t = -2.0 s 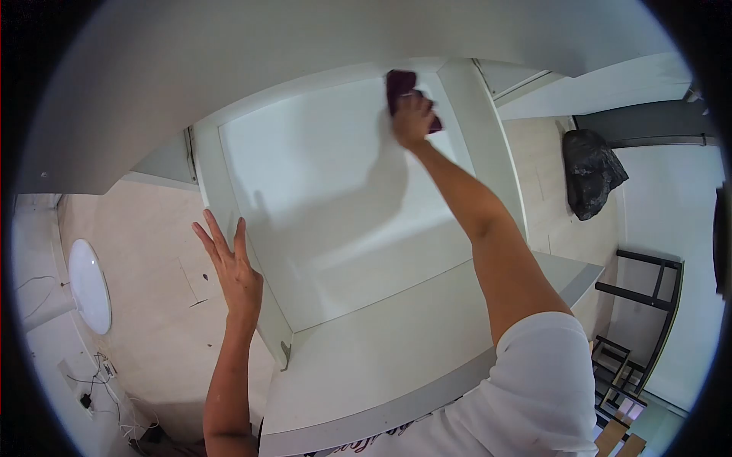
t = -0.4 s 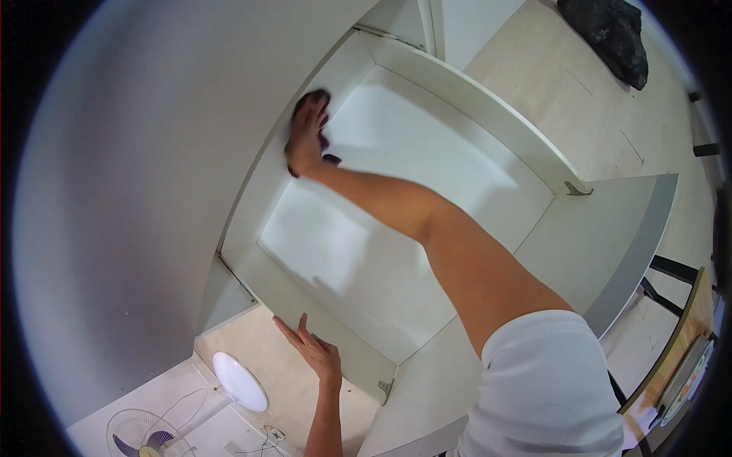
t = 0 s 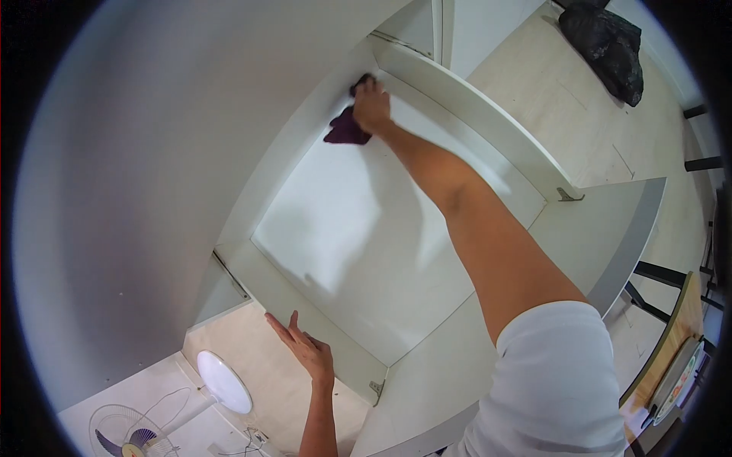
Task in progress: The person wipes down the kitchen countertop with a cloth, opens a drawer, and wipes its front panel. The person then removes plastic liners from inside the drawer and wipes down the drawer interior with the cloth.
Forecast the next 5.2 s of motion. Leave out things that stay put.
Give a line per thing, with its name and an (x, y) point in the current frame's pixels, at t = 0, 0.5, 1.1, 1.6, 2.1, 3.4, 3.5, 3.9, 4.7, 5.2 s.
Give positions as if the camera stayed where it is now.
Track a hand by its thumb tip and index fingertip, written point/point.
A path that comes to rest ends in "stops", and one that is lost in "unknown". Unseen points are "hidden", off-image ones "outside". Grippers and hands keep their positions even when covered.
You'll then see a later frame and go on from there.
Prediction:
dark purple cloth: (351, 118) (364, 111) (488, 192) (470, 277) (376, 364) (373, 130) (401, 107) (281, 258) (273, 177) (349, 76)
left hand: (303, 337)/(296, 311) (304, 339)/(295, 310) (387, 331)/(374, 280) (352, 352)/(328, 325) (301, 374)/(276, 358) (374, 309)/(371, 276) (373, 305)/(373, 274) (378, 312)/(380, 282) (396, 324)/(382, 288) (394, 332)/(382, 279)
right hand: (355, 98)/(361, 84) (371, 96)/(374, 85) (506, 193)/(498, 173) (457, 279)/(490, 259) (371, 378)/(386, 367) (360, 131)/(362, 118) (376, 102)/(381, 93) (264, 265)/(263, 261) (279, 157)/(278, 168) (347, 64)/(360, 59)

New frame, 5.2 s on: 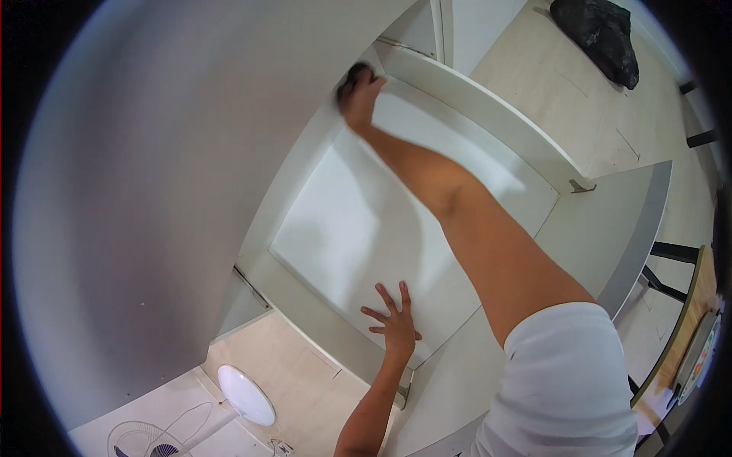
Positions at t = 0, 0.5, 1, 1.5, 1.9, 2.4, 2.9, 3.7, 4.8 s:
dark purple cloth: (356, 83) (362, 69) (405, 90) (376, 104) (309, 245) (365, 100) (302, 193) (312, 199) (334, 245)
left hand: (418, 333)/(403, 281) (418, 334)/(403, 283) (419, 335)/(402, 283) (417, 333)/(402, 282) (416, 333)/(402, 280) (414, 331)/(402, 280) (415, 330)/(404, 279) (400, 309)/(400, 276) (354, 340)/(351, 326)
right hand: (353, 71)/(365, 66) (352, 67)/(372, 48) (396, 107)/(398, 92) (360, 117)/(364, 106) (306, 236)/(295, 237) (352, 84)/(355, 72) (301, 211)/(292, 214) (309, 222)/(296, 214) (323, 273)/(308, 262)

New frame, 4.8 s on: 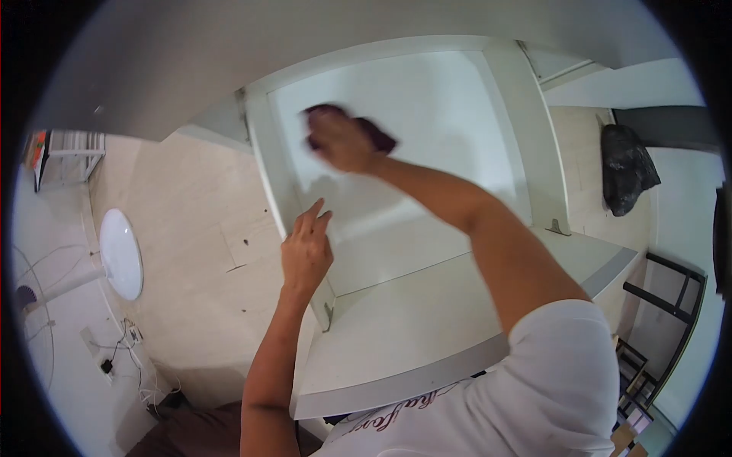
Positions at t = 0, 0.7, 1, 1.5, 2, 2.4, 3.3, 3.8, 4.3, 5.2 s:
dark purple cloth: (349, 130) (416, 213) (426, 167) (367, 238) (378, 252) (416, 243) (480, 173) (345, 197) (492, 131) (359, 263)
left hand: (320, 232)/(330, 214) (310, 231)/(322, 210) (300, 230)/(314, 202) (295, 233)/(295, 197) (295, 235)/(294, 198) (294, 235)/(292, 198) (297, 232)/(296, 196) (295, 227)/(297, 196) (296, 231)/(299, 197) (296, 234)/(294, 204)
right hand: (318, 149)/(310, 129) (394, 235)/(382, 219) (412, 191)/(398, 173) (365, 267)/(349, 268) (367, 281)/(346, 272) (422, 266)/(408, 270) (464, 182)/(456, 167) (335, 222)/(319, 211) (465, 121)/(488, 103) (359, 293)/(342, 287)

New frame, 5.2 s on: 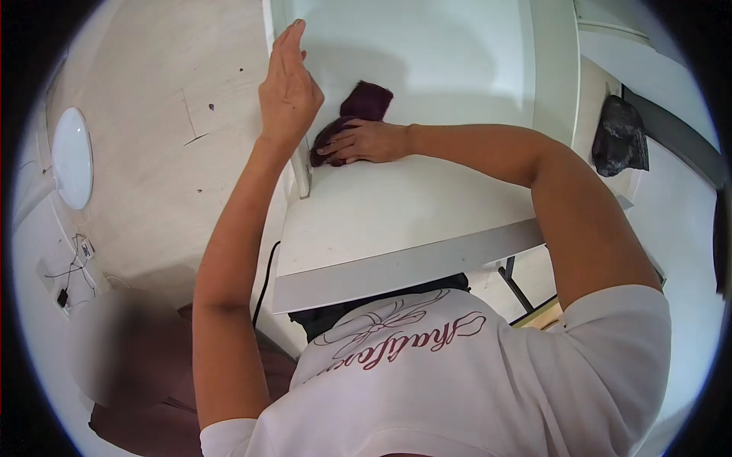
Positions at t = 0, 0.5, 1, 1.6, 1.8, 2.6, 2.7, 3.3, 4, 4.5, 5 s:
dark purple cloth: (351, 122) (522, 136) (367, 156) (505, 159) (324, 190) (427, 203) (435, 204) (410, 214) (569, 196) (570, 188) (357, 184)
left hand: (293, 64)/(306, 20) (291, 68)/(308, 25) (289, 66)/(294, 26) (344, 308)/(273, 170) (356, 290)/(232, 184) (354, 289)/(166, 220) (354, 288)/(168, 226) (333, 268)/(149, 243) (354, 301)/(204, 251) (353, 297)/(224, 240) (375, 302)/(233, 208)
right hand: (345, 157)/(326, 149) (504, 128)/(504, 125) (352, 161)/(362, 163) (494, 161)/(482, 154) (338, 200)/(324, 193) (452, 231)/(433, 225) (452, 230)/(431, 222) (428, 242)/(404, 234) (568, 213)/(563, 202) (569, 194)/(563, 186) (381, 199)/(365, 195)

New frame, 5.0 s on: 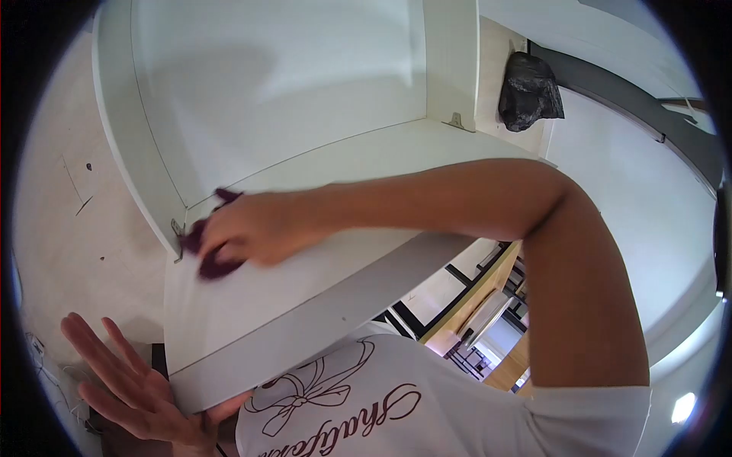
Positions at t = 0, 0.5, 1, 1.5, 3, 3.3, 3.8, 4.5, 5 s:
dark purple cloth: (215, 236) (406, 121) (425, 98) (257, 161) (409, 128) (214, 191) (182, 185) (415, 117) (205, 204)
left hand: (253, 391)/(77, 382) (245, 391)/(87, 351) (239, 382)/(91, 339) (238, 376)/(100, 311) (240, 372)/(78, 396) (242, 380)/(75, 388) (226, 390)/(70, 391) (242, 381)/(84, 367) (241, 376)/(74, 390)
right hand: (243, 248)/(228, 244) (394, 122)/(402, 121) (414, 100)/(418, 100) (245, 172)/(256, 165) (377, 129)/(394, 135) (210, 193)/(201, 185) (201, 184)/(182, 198) (412, 114)/(399, 112) (209, 206)/(194, 212)

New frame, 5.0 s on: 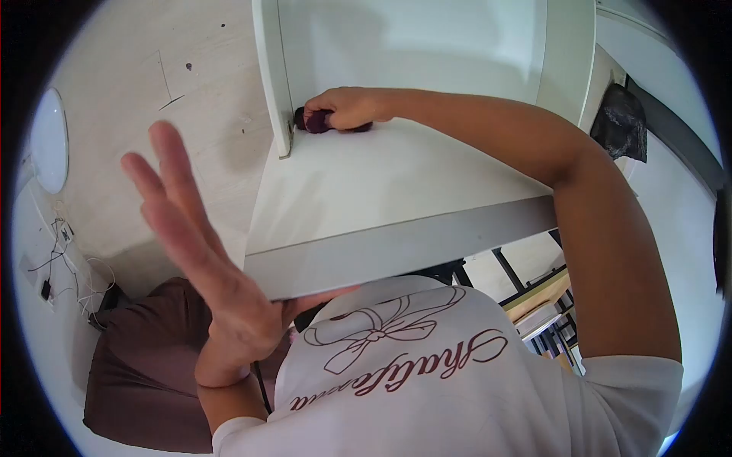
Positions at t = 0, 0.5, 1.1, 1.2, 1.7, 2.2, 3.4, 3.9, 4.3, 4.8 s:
dark purple cloth: (327, 119) (312, 241) (281, 189) (307, 170) (502, 82) (513, 107) (307, 238) (606, 192) (628, 188) (601, 154)
left hand: (360, 271)/(137, 180) (352, 269)/(128, 216) (357, 292)/(157, 164) (360, 297)/(162, 172) unknown
right hand: (332, 122)/(312, 124) (332, 251)/(298, 230) (309, 197)/(301, 183) (324, 178)/(318, 165) (500, 81)/(507, 78) (504, 104)/(513, 104) (312, 301)/(309, 265) (593, 216)/(614, 207) (626, 207)/(621, 189) (589, 147)/(590, 140)

